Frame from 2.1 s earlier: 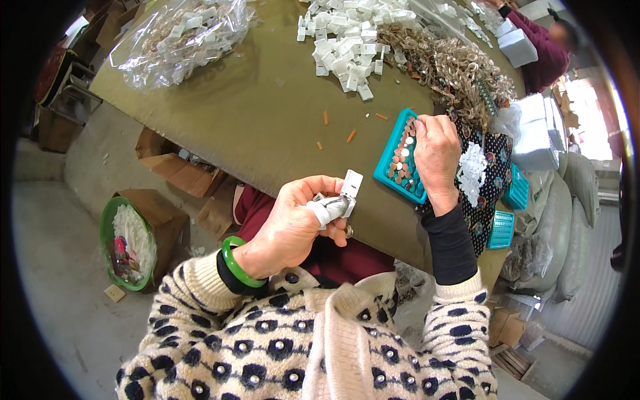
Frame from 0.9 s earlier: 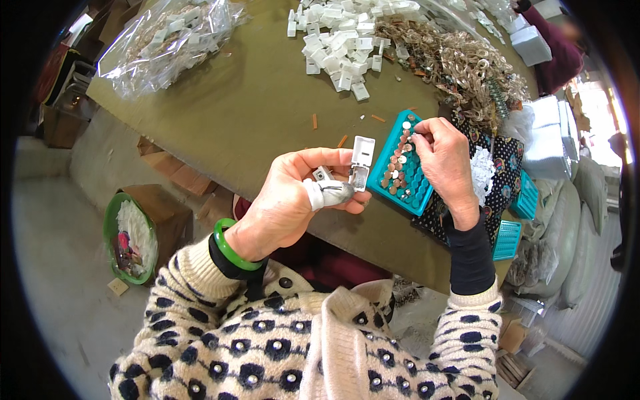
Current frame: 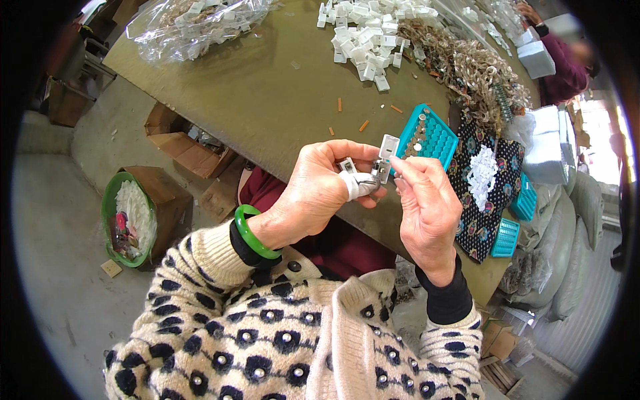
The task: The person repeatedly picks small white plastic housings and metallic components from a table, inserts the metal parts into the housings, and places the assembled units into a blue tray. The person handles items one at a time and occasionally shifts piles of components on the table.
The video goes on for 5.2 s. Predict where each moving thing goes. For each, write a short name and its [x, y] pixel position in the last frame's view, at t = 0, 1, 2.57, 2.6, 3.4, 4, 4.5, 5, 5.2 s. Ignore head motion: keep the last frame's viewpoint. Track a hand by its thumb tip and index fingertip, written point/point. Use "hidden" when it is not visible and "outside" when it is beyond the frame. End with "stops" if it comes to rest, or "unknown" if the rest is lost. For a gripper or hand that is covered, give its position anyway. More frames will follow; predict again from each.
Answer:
white hinged plastic housing with wire light: [385, 159] [373, 150] [379, 152] [379, 153] [383, 151] [384, 151] [384, 162] [388, 166] [389, 167]
small silver button battery: hidden hidden hidden hidden [425, 134] [394, 158] [382, 172] hidden hidden
left hand: [375, 178]/[377, 154] [367, 157]/[365, 150] [356, 157]/[369, 146] [357, 157]/[369, 146] [359, 157]/[373, 144] [361, 157]/[375, 146] [365, 174]/[374, 161] [365, 179]/[373, 167] [365, 172]/[376, 163]
right hand: [396, 183]/[396, 160] [445, 132]/[438, 117] [439, 142]/[438, 137] [438, 141]/[438, 138] [431, 138]/[433, 132] [396, 162]/[403, 155] [387, 176]/[394, 171] [389, 171]/[393, 131] [400, 161]/[402, 139]

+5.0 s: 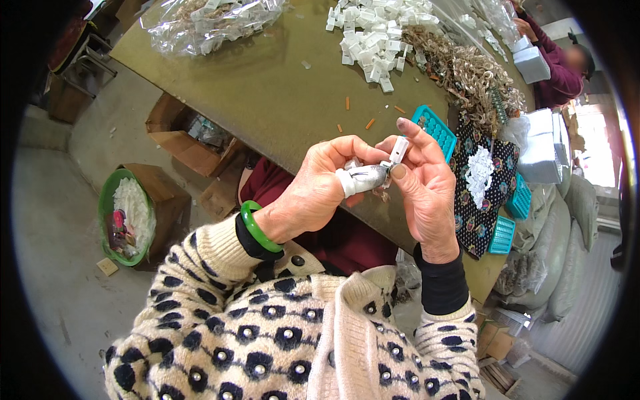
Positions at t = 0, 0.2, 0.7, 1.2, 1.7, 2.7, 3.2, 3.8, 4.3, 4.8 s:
white hinged plastic housing with wire light: [395, 160] [395, 160] [406, 166] [405, 180] [391, 168] [379, 171] [386, 178] [384, 183] stops
small white plastic tab: hidden hidden hidden hidden hidden hidden [431, 181] [393, 183] [386, 187] hidden
left hand: [374, 171]/[381, 161] [374, 164]/[383, 157] [390, 171]/[390, 159] [393, 173]/[385, 174] [377, 167]/[380, 155] [365, 166]/[379, 156] [372, 168]/[385, 159] [374, 172]/[383, 165] [369, 177]/[378, 173] [381, 177]/[376, 173]
right hand: [396, 164]/[399, 128] [406, 156]/[407, 135] [411, 159]/[417, 155] [394, 181]/[406, 161] [358, 214]/[404, 157] [466, 178]/[467, 176] [434, 185]/[434, 181] [400, 183]/[404, 179] [391, 189]/[399, 185] [392, 196]/[397, 195]

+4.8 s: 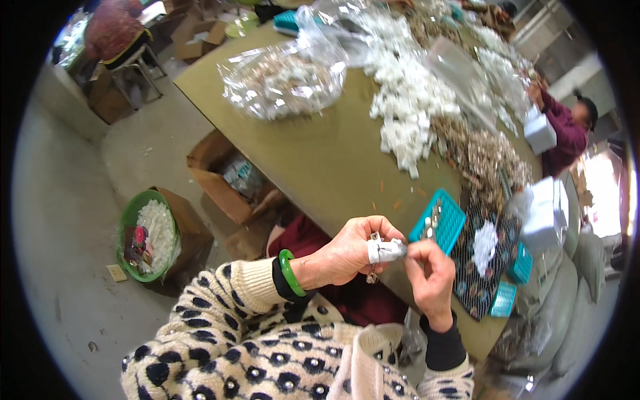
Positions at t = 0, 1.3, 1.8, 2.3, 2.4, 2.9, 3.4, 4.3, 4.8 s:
white hinged plastic housing: hidden [376, 144] [395, 177] [381, 174] [375, 177] [382, 177] [386, 189] [381, 197] [379, 206]
white hinged plastic housing: hidden hidden [398, 185] [387, 195] [385, 197] [381, 166] stops
coiled copper wire light: hidden hidden hidden hidden hidden hidden [459, 159] [412, 223] [400, 229]
left hand: [403, 243]/[399, 240] [367, 139]/[371, 136] [379, 174]/[390, 170] [383, 181]/[388, 172] [380, 186]/[385, 176] [386, 186]/[388, 176] [392, 199]/[389, 193] [392, 210]/[381, 199] [387, 220]/[379, 210]
right hand: [408, 260]/[412, 259] [417, 270]/[423, 268] [409, 196]/[415, 174] [388, 195]/[389, 177] [394, 199]/[396, 184] [453, 137]/[457, 137] [469, 144]/[468, 151] [407, 231]/[417, 214] [401, 237]/[408, 234]

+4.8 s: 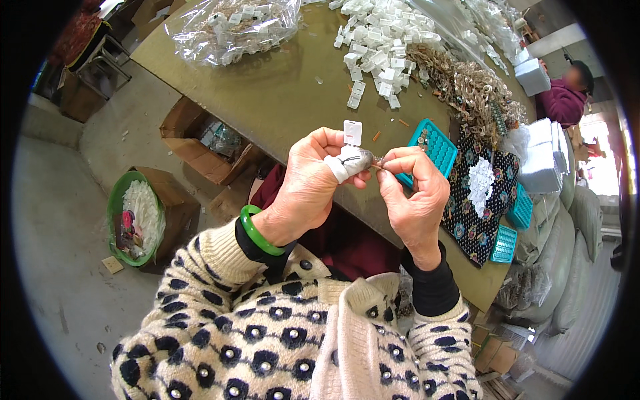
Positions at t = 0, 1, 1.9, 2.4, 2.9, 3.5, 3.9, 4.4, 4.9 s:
white hinged plastic housing: [352, 139] [379, 155] [390, 161] [380, 156] [367, 156] [370, 147] [389, 177] [387, 171] [389, 183]
coiled copper wire light: [380, 164] [389, 170] [397, 193] [401, 196] [393, 192] [381, 181] [380, 192] [378, 205] [376, 218]
left hand: [363, 154]/[353, 144] [372, 171]/[380, 154] [381, 177]/[383, 157] [377, 170]/[375, 159] [359, 159]/[366, 158] [359, 158]/[365, 143] [377, 190]/[382, 173] [372, 178]/[380, 165] [387, 190]/[387, 182]
right hand: [384, 174]/[390, 169] [389, 176]/[395, 173] [396, 177]/[399, 179] [391, 184]/[394, 176] [384, 180]/[386, 174] [386, 178]/[391, 165] [385, 187]/[391, 170] [407, 178]/[409, 172] [423, 185]/[427, 180]

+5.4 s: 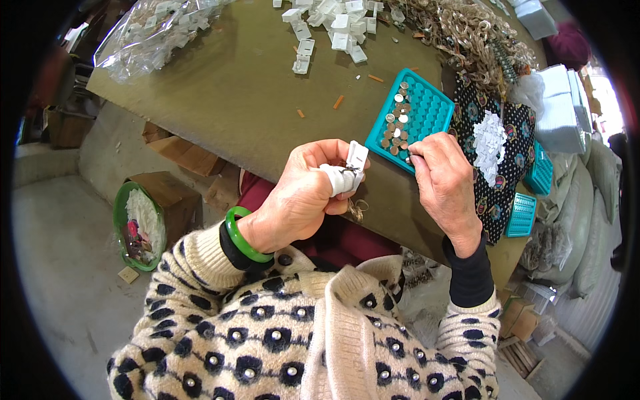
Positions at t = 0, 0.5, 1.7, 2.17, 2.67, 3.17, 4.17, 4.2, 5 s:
white hinged plastic housing: [356, 164] [368, 151] [371, 153] [375, 164] [362, 152] [378, 139] [371, 156] [371, 156] [359, 165]
coiled copper wire light: [356, 209] [353, 199] hidden hidden [357, 201] [363, 189] [339, 203] [339, 203] [341, 209]
small silver button battery: [409, 158] [430, 148] [367, 165] [368, 174] hidden hidden hidden hidden hidden
small silver button battery: hidden hidden hidden hidden [399, 133] [393, 147] hidden hidden hidden
left hand: [359, 178]/[357, 170] [363, 165]/[371, 147] [364, 178]/[369, 150] [367, 186]/[370, 162] [355, 160]/[361, 152] [357, 148]/[373, 132] [351, 174]/[361, 157] [350, 172]/[359, 155] [339, 170]/[349, 153]
right hand: [416, 158]/[418, 152] [436, 151]/[429, 139] [379, 171]/[374, 156] [378, 181]/[379, 174] [406, 138]/[409, 129] [398, 149]/[404, 143] [373, 169]/[380, 126] [372, 169]/[379, 122] [368, 158]/[369, 150]

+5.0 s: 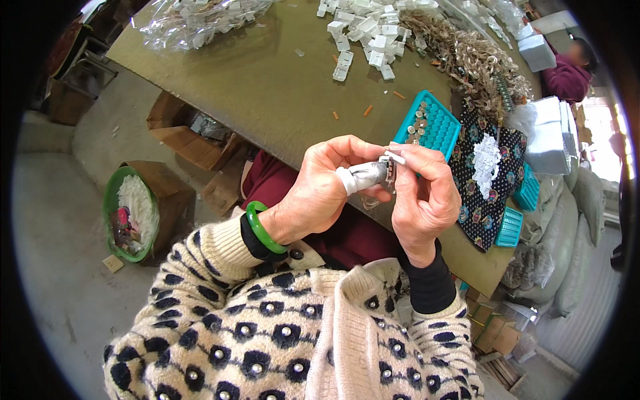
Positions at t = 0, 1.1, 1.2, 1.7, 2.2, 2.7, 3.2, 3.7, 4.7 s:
white hinged plastic housing: [391, 164] [409, 188] [410, 188] [404, 184] [401, 185] [391, 179] [392, 182] [397, 184] [401, 178]
coiled copper wire light: [372, 201] [416, 207] [418, 207] [418, 205] [403, 219] [388, 217] [376, 214] [382, 219] [417, 187]
left hand: [376, 166]/[382, 154] [398, 180]/[390, 182] [398, 176]/[398, 180] [381, 167]/[392, 171] [382, 168]/[386, 170] [371, 160]/[375, 171] [376, 171]/[381, 177] [384, 174]/[388, 177] [363, 160]/[390, 161]
right hand: [397, 160]/[403, 152] [391, 183]/[415, 176] [391, 183]/[416, 176] [384, 185]/[405, 177] [388, 190]/[405, 175] [404, 184]/[401, 173] [381, 184]/[398, 177] [381, 188]/[403, 175] [491, 138]/[491, 133]

